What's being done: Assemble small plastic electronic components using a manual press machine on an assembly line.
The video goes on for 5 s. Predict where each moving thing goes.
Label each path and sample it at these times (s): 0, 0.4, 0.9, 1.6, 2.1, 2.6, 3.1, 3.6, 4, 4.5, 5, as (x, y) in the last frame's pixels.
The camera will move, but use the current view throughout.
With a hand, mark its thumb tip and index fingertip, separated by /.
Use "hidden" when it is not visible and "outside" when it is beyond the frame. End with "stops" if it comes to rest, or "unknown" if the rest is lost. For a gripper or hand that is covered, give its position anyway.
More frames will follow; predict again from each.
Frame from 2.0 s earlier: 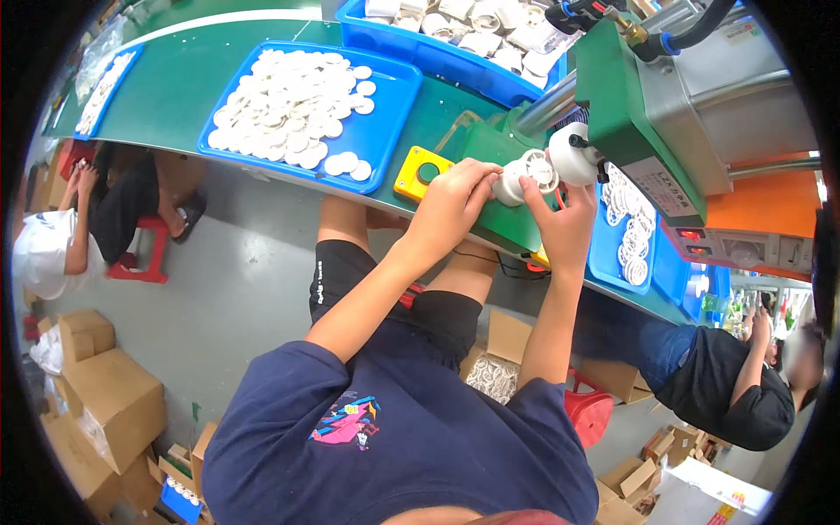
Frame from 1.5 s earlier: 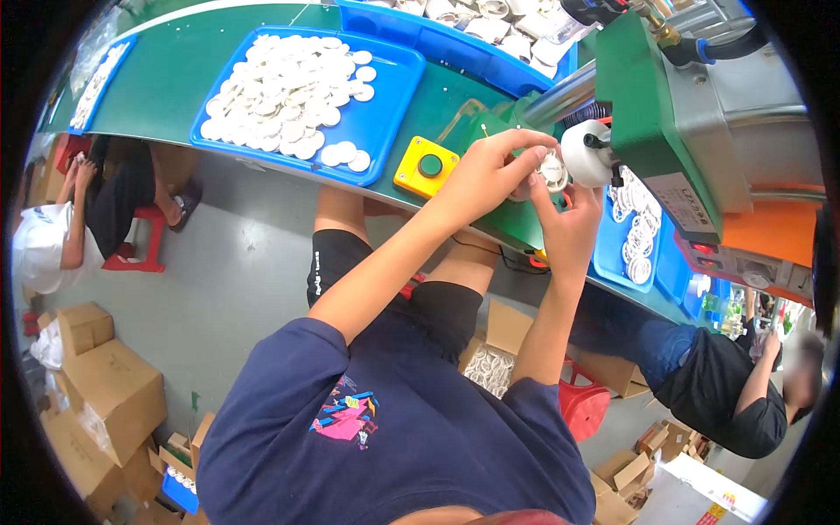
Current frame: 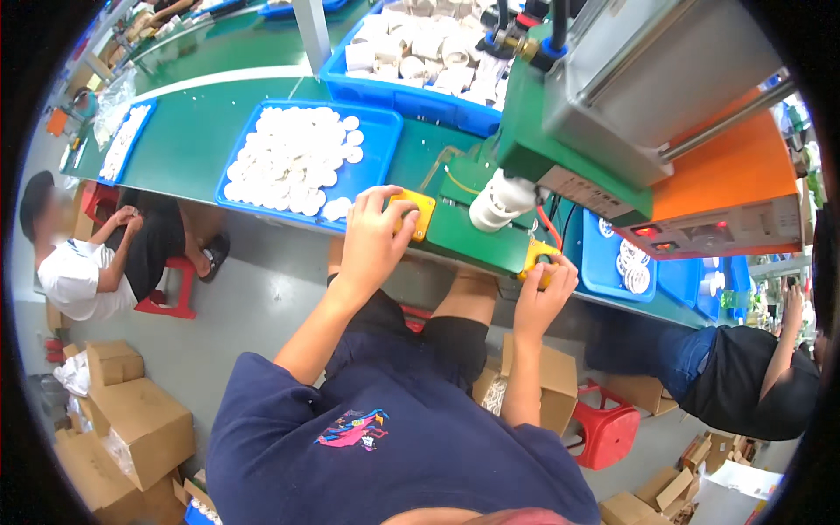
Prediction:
white cylindrical plastic housing: (493, 209) (493, 209) (494, 209) (522, 276) (683, 266) (671, 260) hidden hidden hidden hidden hidden
left hand: (412, 217)/(409, 193) (454, 179)/(451, 191) (451, 187)/(445, 190) (366, 77)/(359, 57) (356, 55)/(355, 48) (353, 52)/(345, 53) (399, 155)/(402, 140) (511, 222)/(495, 185) (520, 217)/(495, 175) (513, 222)/(494, 182) (514, 208)/(493, 183)
right hand: (539, 265)/(543, 267) (540, 264)/(546, 266) (482, 234)/(506, 222) (454, 278)/(500, 248) (667, 257)/(688, 266) (653, 250)/(672, 263) (666, 260)/(683, 277) (612, 254)/(622, 249) (596, 243)/(598, 240) (596, 243)/(597, 242) (592, 229)/(599, 235)

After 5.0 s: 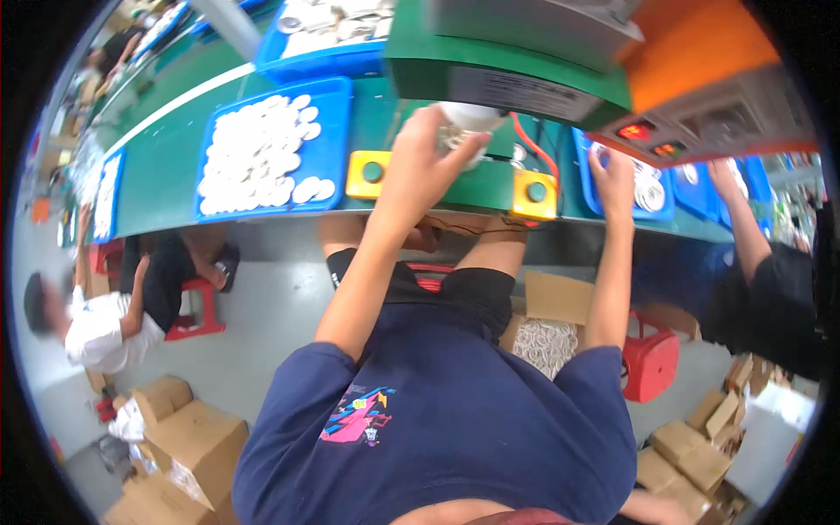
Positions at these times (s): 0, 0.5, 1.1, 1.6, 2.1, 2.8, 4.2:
white spoked plastic ring: hidden (598, 167) (604, 175) (608, 171) (562, 165) (475, 131) (478, 130)
left hand: (485, 143)/(456, 122) (426, 130)/(425, 129) (317, 116)/(307, 103) (311, 112)/(300, 108) (451, 129)/(452, 118) (445, 115)/(450, 108) (458, 122)/(457, 109)
right hand: (590, 150)/(600, 155) (596, 176)/(602, 172) (600, 180)/(608, 168) (599, 179)/(617, 160) (547, 173)/(574, 153) (459, 150)/(488, 123) (455, 151)/(482, 119)

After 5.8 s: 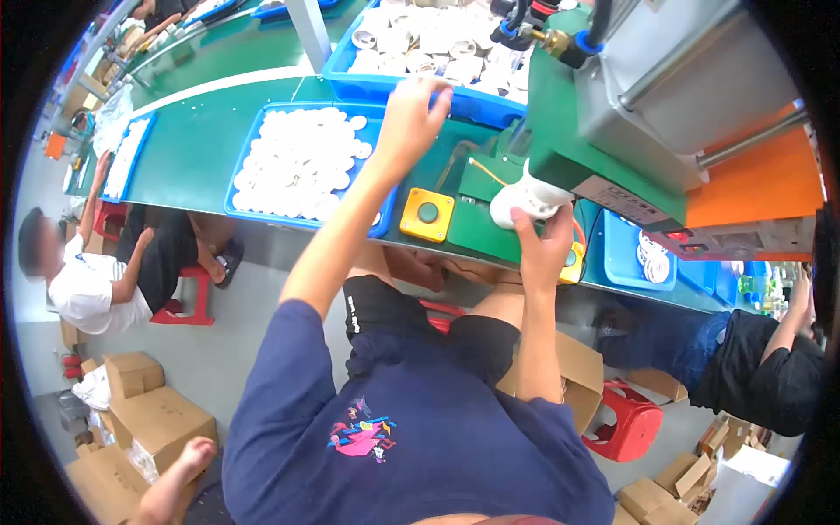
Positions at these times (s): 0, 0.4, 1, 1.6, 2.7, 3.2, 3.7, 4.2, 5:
white cylindrical plastic housing: (518, 205) (656, 269) (675, 265) (690, 261) hidden hidden hidden hidden hidden
white cylindrical plastic housing: hidden hidden (448, 74) (523, 203) stops
left hand: (450, 102)/(447, 93) (425, 54)/(418, 32) (463, 94)/(437, 58) (544, 187)/(523, 163) (502, 214)/(500, 194) (483, 169)/(479, 164) (397, 199)/(393, 184) (368, 217)/(368, 202) (372, 186)/(372, 174)
right hand: (516, 209)/(545, 188) (646, 270)/(672, 266) (686, 259)/(696, 263) (663, 264)/(681, 271) (636, 209)/(652, 197) (636, 244)/(640, 238) (619, 263)/(629, 243) (617, 251)/(626, 237) (617, 247)/(626, 236)

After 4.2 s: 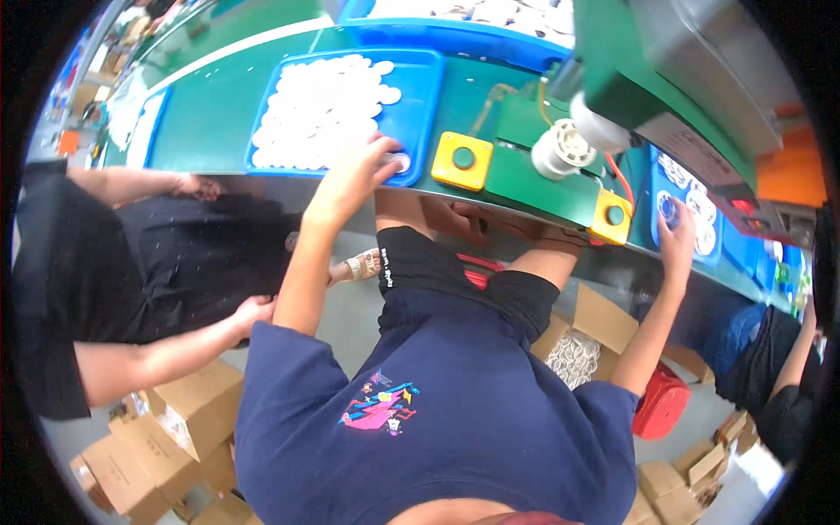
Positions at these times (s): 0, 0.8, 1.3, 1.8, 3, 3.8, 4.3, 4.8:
white cylindrical plastic housing: (563, 148) (563, 148) (563, 148) (563, 148) (571, 152) (553, 157) (553, 157) (604, 193)
white spoked plastic ring: (667, 207) (668, 206) (675, 212) (601, 156) (582, 144) hidden hidden hidden
left hand: (398, 166)/(398, 151) (402, 134)/(402, 121) (564, 135)/(570, 125) (563, 115)/(566, 106) (565, 131)/(572, 120) (550, 98)/(543, 101) (526, 118)/(520, 121) (443, 6)/outside
right hand: (662, 214)/(671, 199) (663, 210)/(672, 199) (664, 216)/(684, 203) (589, 171)/(623, 136) (564, 152)/(589, 122) (614, 214)/(618, 209) (559, 177)/(587, 166) (582, 199)/(626, 172)

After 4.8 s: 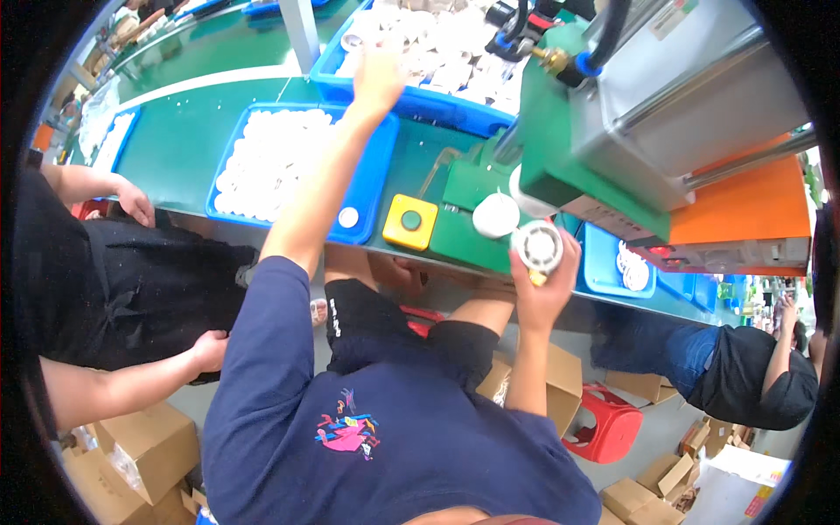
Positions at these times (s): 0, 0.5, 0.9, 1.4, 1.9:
white cylindrical plastic housing: (538, 247) (666, 277) (667, 270) (668, 260) (668, 260)
white cylindrical plastic housing: hidden hidden (400, 35) (499, 212) (500, 208)
left hand: (404, 66)/(395, 57) (379, 58)/(377, 38) (405, 58)/(385, 32) (505, 233)/(500, 188) (515, 213)/(515, 193)
right hand: (518, 252)/(559, 225) (657, 267)/(672, 271) (668, 266)/(677, 267) (650, 264)/(667, 271) (632, 268)/(650, 267)

